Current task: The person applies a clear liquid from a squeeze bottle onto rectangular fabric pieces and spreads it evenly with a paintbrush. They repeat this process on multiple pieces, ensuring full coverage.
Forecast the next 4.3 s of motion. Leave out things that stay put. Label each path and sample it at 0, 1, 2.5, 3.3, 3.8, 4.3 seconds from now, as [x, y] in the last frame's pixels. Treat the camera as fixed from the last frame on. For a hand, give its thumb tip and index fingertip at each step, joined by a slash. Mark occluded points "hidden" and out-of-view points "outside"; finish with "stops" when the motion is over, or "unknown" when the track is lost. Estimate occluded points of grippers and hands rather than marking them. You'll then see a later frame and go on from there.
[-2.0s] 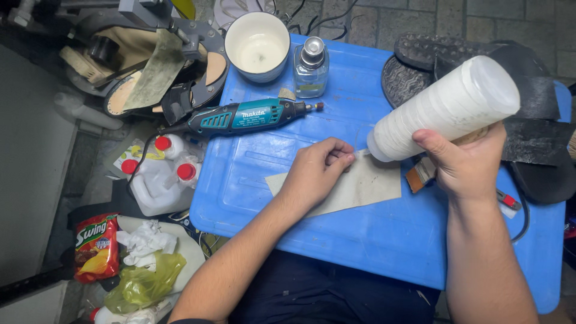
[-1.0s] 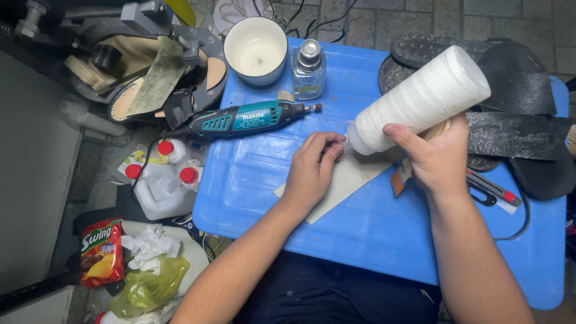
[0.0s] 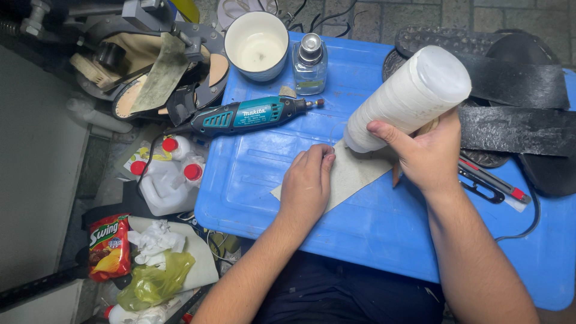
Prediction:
translucent white squeeze bottle: [407, 99] [460, 81] [416, 96] [477, 109] [430, 128] [400, 77]
wooden paintbrush with orange bristles: [407, 158] [437, 146] [410, 157] [446, 172] [415, 181] [388, 141]
beige rectangular fabric piece: [337, 176] [344, 167] [338, 169] [343, 164] [333, 167] [322, 175]
left hand: [332, 156]/[328, 154] [338, 195]/[336, 173] [327, 200]/[329, 175] [327, 201]/[323, 177] [320, 207]/[317, 185] [307, 209]/[310, 198]
right hand: [372, 126]/[406, 88] [413, 101]/[458, 70] [384, 113]/[414, 90] [458, 116]/[483, 110] [466, 118]/[427, 120] [422, 77]/[358, 86]

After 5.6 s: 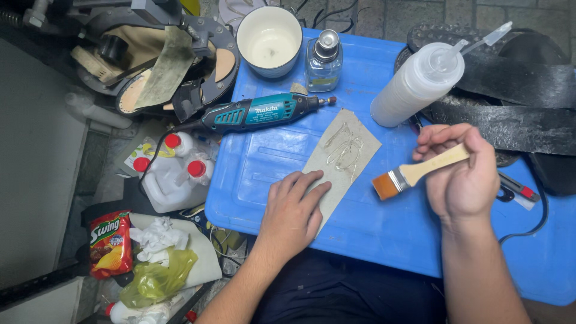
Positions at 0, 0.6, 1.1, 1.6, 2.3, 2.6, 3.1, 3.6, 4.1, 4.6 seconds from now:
wooden paintbrush with orange bristles: [419, 170] [370, 178] [396, 140] [388, 150] [400, 143] [362, 172] [406, 150] [349, 174] [369, 136] [356, 167]
beige rectangular fabric piece: [331, 169] [332, 176] [329, 175] [331, 176] [332, 176] [328, 176] [330, 175] [327, 176] [327, 185] [324, 191]
left hand: [316, 210]/[327, 184] [318, 218]/[330, 188] [320, 214]/[328, 189] [321, 212]/[327, 192] [319, 213]/[327, 195] [318, 211]/[326, 193] [320, 212]/[326, 193] [318, 212]/[324, 192] [315, 219]/[317, 207] [304, 219]/[312, 203]
right hand: [478, 132]/[444, 139] [370, 189]/[369, 174] [390, 142]/[396, 131] [388, 152]/[392, 143] [392, 146]/[397, 139] [366, 185]/[367, 171] [406, 149]/[415, 139] [353, 188]/[348, 169] [365, 139]/[367, 131] [367, 172]/[359, 153]

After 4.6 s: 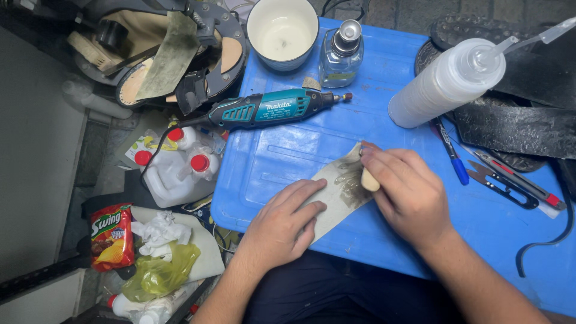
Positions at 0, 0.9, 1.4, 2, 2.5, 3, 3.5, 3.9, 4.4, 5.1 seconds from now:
wooden paintbrush with orange bristles: [370, 171] [423, 139] [453, 146] [464, 169] [416, 174] [395, 193] [367, 172] [386, 152] [409, 155] [405, 186]
beige rectangular fabric piece: [333, 194] [339, 190] [340, 185] [342, 186] [342, 185] [337, 188] [333, 189] [333, 188] [337, 188] [349, 187]
left hand: [311, 223]/[321, 207] [311, 226]/[326, 195] [309, 224]/[326, 189] [311, 223]/[328, 189] [310, 222]/[329, 188] [310, 224]/[328, 190] [311, 221]/[322, 196] [311, 222]/[322, 198] [311, 222]/[323, 196] [338, 226]/[338, 196]
right hand: [381, 177]/[374, 157] [414, 144]/[424, 133] [439, 145]/[453, 137] [445, 160]/[454, 163] [409, 173]/[418, 162] [388, 199]/[385, 189] [362, 172]/[367, 164] [381, 150]/[385, 145] [401, 157]/[403, 148] [412, 182]/[420, 175]

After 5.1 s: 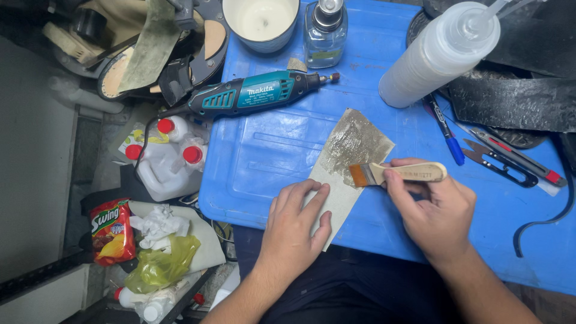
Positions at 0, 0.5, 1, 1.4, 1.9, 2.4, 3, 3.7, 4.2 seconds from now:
wooden paintbrush with orange bristles: [394, 173] [439, 168] [419, 187] [420, 187] [408, 176] [408, 151] [410, 149] [346, 135] [344, 125]
right hand: [401, 168]/[409, 159] [424, 165]/[450, 150] [402, 190]/[428, 176] [397, 189]/[416, 184] [409, 177]/[431, 165] [402, 155]/[419, 142] [401, 152]/[424, 137] [345, 134]/[345, 121] [341, 124]/[342, 110]

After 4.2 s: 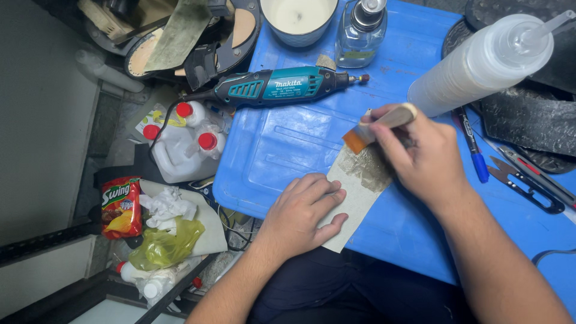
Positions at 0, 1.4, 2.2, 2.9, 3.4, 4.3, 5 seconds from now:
wooden paintbrush with orange bristles: [378, 126] [405, 165] [448, 140] [372, 126] [375, 112] [399, 158] [416, 156]
right hand: [375, 125]/[378, 111] [408, 163]/[408, 153] [444, 132]/[450, 128] [373, 128]/[375, 123] [373, 119]/[374, 111] [402, 150]/[405, 142] [413, 151]/[416, 145]

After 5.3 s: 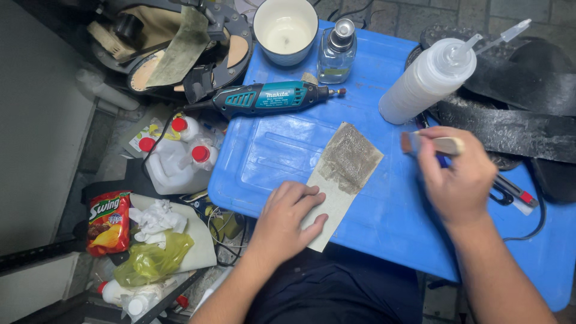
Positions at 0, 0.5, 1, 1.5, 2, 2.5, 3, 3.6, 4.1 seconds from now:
translucent white squeeze bottle: [427, 81] [427, 81] [427, 81] [427, 81] [423, 98] [415, 109] [408, 118] [390, 117] [389, 118]
wooden paintbrush with orange bristles: [432, 144] [473, 148] [462, 148] [411, 145] [402, 146] [422, 145] [421, 151] [401, 148] [400, 153]
beige rectangular fabric piece: [333, 184] [343, 194] [348, 187] [335, 154] [339, 155] [348, 150] [347, 150] [343, 152] [343, 153]
left hand: [324, 218]/[320, 198] [375, 243]/[383, 218] [375, 264]/[379, 220] [286, 199]/[308, 185] [298, 195]/[307, 185] [313, 194]/[318, 184] stops
right hand: [424, 140]/[429, 140] [484, 143]/[487, 140] [480, 141]/[472, 139] [484, 99]/[397, 98] [451, 91]/[417, 85] [383, 145]/[399, 110] [374, 141]/[394, 118] [360, 141]/[378, 122] [349, 155]/[377, 111]

